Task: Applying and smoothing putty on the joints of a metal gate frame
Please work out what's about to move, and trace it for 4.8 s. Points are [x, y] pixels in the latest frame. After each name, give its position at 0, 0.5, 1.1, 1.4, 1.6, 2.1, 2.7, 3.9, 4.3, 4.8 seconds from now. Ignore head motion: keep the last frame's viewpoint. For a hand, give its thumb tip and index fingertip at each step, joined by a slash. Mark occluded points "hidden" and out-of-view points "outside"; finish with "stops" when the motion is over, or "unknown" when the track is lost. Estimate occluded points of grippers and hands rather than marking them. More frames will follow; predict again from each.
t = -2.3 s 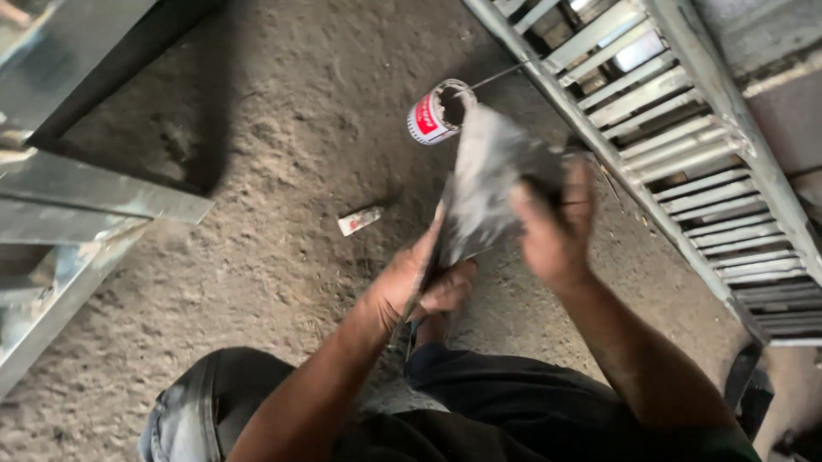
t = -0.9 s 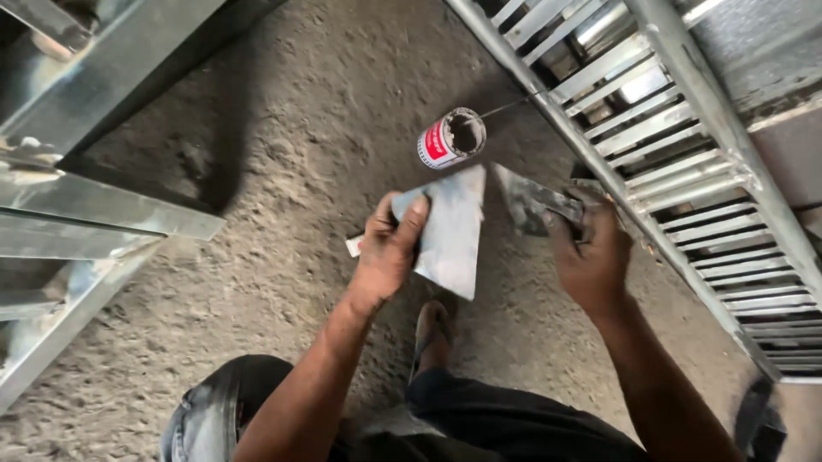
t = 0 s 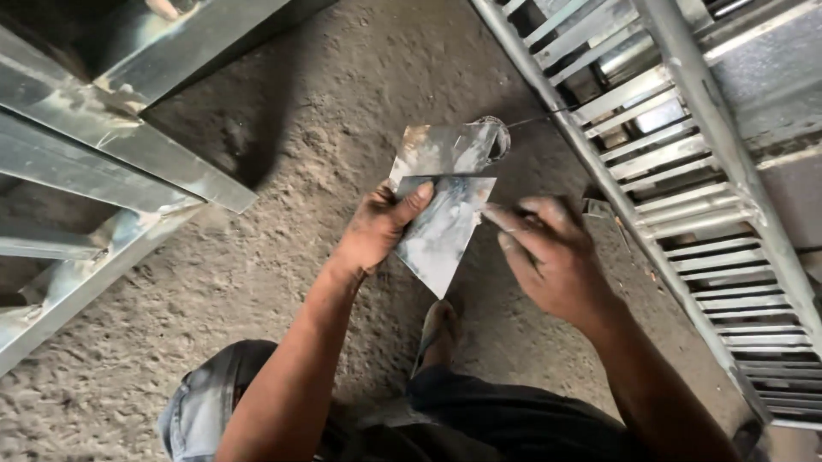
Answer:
blue-grey metal putty scraper: [443, 231] [432, 235] [413, 224] [355, 270] [325, 264] [328, 252] [331, 253] [315, 259] stops
rust-stained grey metal putty scraper: [444, 150] [435, 152] [393, 163] [351, 216] [333, 198] [338, 188] [341, 192] [324, 197] stops
left hand: [436, 188]/[433, 203] [430, 190]/[426, 201] [393, 187]/[392, 201] [357, 239]/[343, 236] [327, 228]/[318, 220] [331, 218]/[320, 206] [336, 217]/[323, 209] [320, 219]/[306, 224] stops
right hand: [509, 235]/[491, 211] [495, 238]/[464, 220] [403, 89]/[400, 28] outside outside outside [294, 21]/outside outside [307, 9]/outside [265, 28]/outside

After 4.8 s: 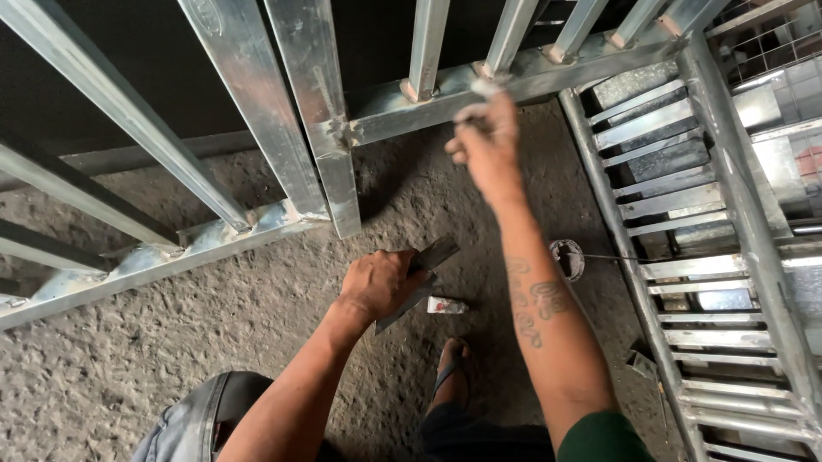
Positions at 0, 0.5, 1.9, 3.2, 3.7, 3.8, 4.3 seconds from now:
blue-grey metal putty scraper: [407, 303] [406, 305] [466, 279] [438, 262] [423, 273] [420, 273] [436, 278]
rust-stained grey metal putty scraper: [434, 254] [434, 256] [466, 221] [434, 211] [424, 218] [422, 218] [442, 230]
red and white putty can: [563, 262] [563, 262] [563, 262] [563, 262] [563, 262] [558, 264] [549, 277]
thin metal stirring rod: [601, 257] [601, 257] [601, 257] [601, 257] [601, 257] [588, 276] [578, 303]
left hand: [424, 274]/[411, 270] [422, 275]/[415, 262] [473, 245]/[459, 262] [439, 225]/[432, 237] [425, 232]/[413, 243] [422, 236]/[411, 246] [437, 254]/[427, 254]
right hand: [460, 128]/[479, 81] [417, 145]/[429, 100] [509, 311]/[510, 297] [550, 268]/[559, 226] [595, 279]/[601, 250] [583, 287]/[586, 267] [567, 314]/[570, 313]

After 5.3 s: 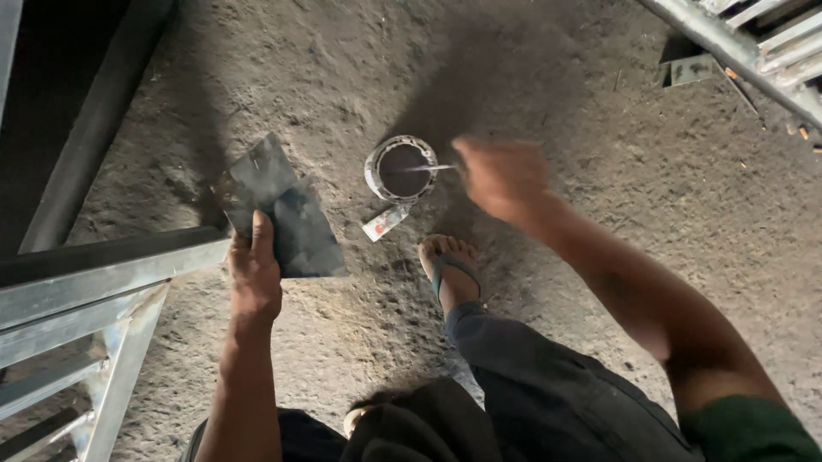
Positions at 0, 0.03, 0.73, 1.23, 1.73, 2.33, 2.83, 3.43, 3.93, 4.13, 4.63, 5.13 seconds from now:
blue-grey metal putty scraper: [303, 236] [304, 235] [361, 221] [345, 237] [308, 236] [313, 231] [337, 221] [325, 244] [272, 238] [274, 239] [293, 230] [350, 222]
rust-stained grey metal putty scraper: [257, 177] [258, 176] [327, 156] [315, 166] [274, 173] [271, 173] [302, 158] [299, 169] [211, 176] [215, 179] [239, 171] [315, 157]
thin metal stirring rod: [437, 168] [436, 166] [433, 223] [390, 212] [430, 150] [435, 169] [467, 202] [381, 211] [439, 169] [423, 164] [445, 170] [413, 227]
left hand: [261, 207]/[264, 211] [265, 214]/[265, 208] [317, 193]/[346, 202] [302, 206]/[320, 211] [270, 208]/[279, 222] [270, 212]/[277, 227] [297, 211]/[302, 203] [281, 198]/[308, 219] [248, 266]/[226, 220] [232, 259]/[208, 216] [245, 206]/[246, 203] [305, 191]/[331, 199]
right hand: [466, 170]/[464, 156] [476, 173]/[471, 155] [524, 215]/[528, 217] [482, 185]/[486, 162] [451, 148]/[449, 146] [452, 160]/[443, 149] [550, 196]/[558, 196] [452, 186]/[455, 166] [489, 165]/[486, 150] [442, 167]/[439, 172] [490, 169]/[485, 170] [489, 214]/[488, 205]

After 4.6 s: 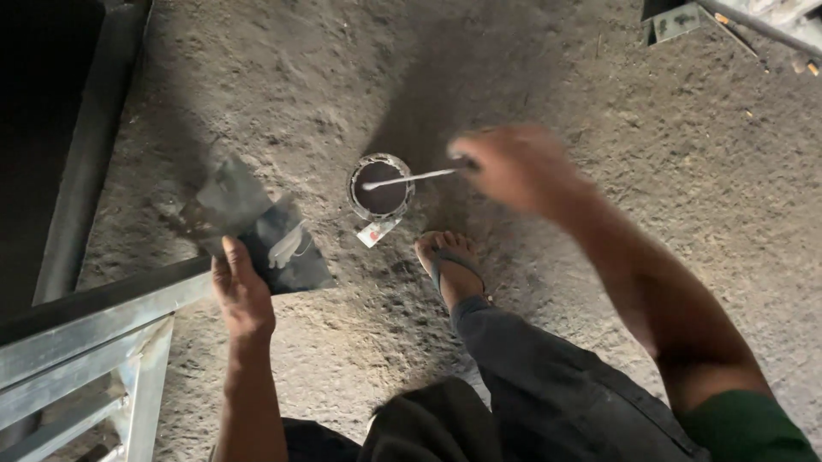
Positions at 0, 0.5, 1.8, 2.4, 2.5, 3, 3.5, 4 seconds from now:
blue-grey metal putty scraper: [288, 250] [341, 237] [252, 266] [222, 286] [229, 282] [241, 284] [251, 281] [232, 303]
rust-stained grey metal putty scraper: [226, 200] [296, 176] [176, 220] [139, 245] [145, 240] [162, 239] [165, 239] [137, 259]
red and white putty can: [380, 187] [380, 187] [372, 193] [496, 5] stops
thin metal stirring rod: [421, 176] [409, 233] [448, 149] [547, 10] outside stops
small white hardener tube: [378, 231] [378, 231] [378, 231] [378, 231] [378, 231] [375, 214] [348, 212] [345, 253]
left hand: [236, 235]/[239, 230] [291, 212]/[320, 216] [185, 253]/[211, 245] [152, 283]/[184, 268] [162, 275]/[195, 272] [174, 280]/[207, 273] [182, 279]/[215, 273] [153, 294]/[204, 283]
right hand: [472, 165]/[468, 167] [473, 214]/[473, 203] [367, 225]/[326, 174] [400, 116]/[427, 53] [388, 181]/[394, 146] [386, 220]/[380, 200] [347, 197]/[318, 190] [324, 271]/[334, 262]

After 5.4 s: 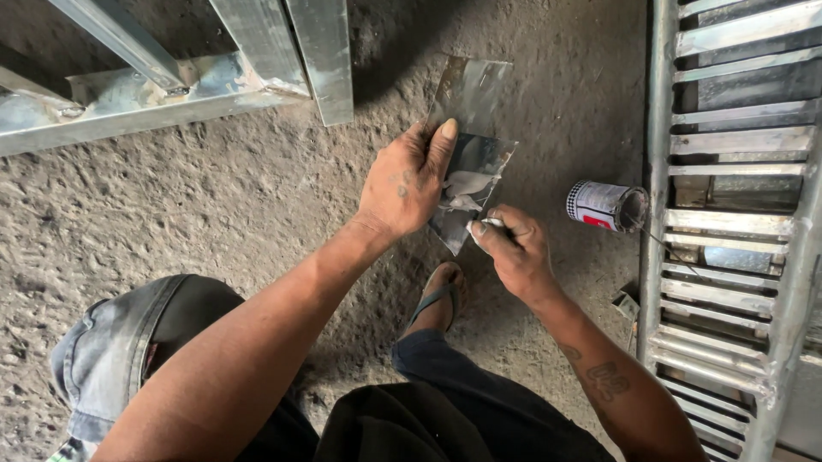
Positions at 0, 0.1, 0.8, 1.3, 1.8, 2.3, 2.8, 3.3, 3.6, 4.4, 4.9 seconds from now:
blue-grey metal putty scraper: [469, 189] [467, 189] [456, 181] [419, 182] [421, 169] [449, 148] outside outside outside outside outside
rust-stained grey metal putty scraper: [473, 96] [471, 96] [460, 81] [428, 94] [438, 80] outside outside outside outside outside outside
small white hardener tube: [489, 227] [487, 226] [524, 204] [555, 182] [555, 182] [555, 182] [555, 182] hidden hidden hidden hidden
left hand: [454, 119]/[453, 144] [452, 120]/[451, 146] [431, 117]/[427, 131] [401, 128]/[396, 149] [414, 110]/[405, 140] [382, 105]/[421, 34] outside outside outside outside outside
right hand: [473, 223]/[487, 237] [472, 221]/[486, 236] [531, 197]/[532, 202] [611, 161]/[616, 160] outside/[782, 60] [761, 71]/outside outside outside outside outside outside

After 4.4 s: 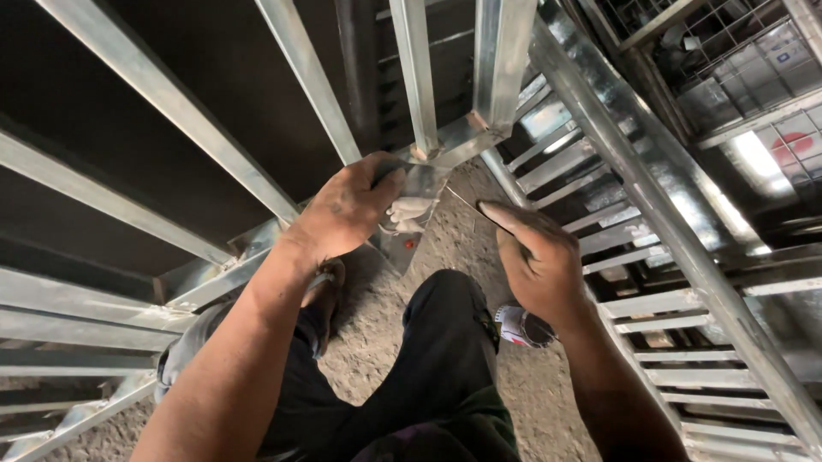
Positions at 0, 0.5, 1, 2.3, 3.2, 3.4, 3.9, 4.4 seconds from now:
blue-grey metal putty scraper: [406, 212] [407, 228] [412, 210] [453, 208] [436, 217] [429, 219] [436, 217] [450, 228]
rust-stained grey metal putty scraper: [473, 205] [433, 220] [417, 256] [570, 224] [557, 220] [541, 221] [510, 218] [547, 206]
left hand: [404, 180]/[410, 172] [413, 190]/[417, 178] [416, 185]/[417, 174] [444, 183]/[430, 170] [437, 193]/[428, 180] [430, 197]/[422, 181] [429, 193]/[420, 178] [447, 209]/[438, 191]
right hand: [496, 227]/[478, 207] [449, 228]/[419, 206] [429, 252]/[396, 247] [547, 235]/[535, 218] [544, 244]/[525, 238] [522, 254]/[503, 254] [509, 247]/[491, 240] [538, 256]/[515, 258]

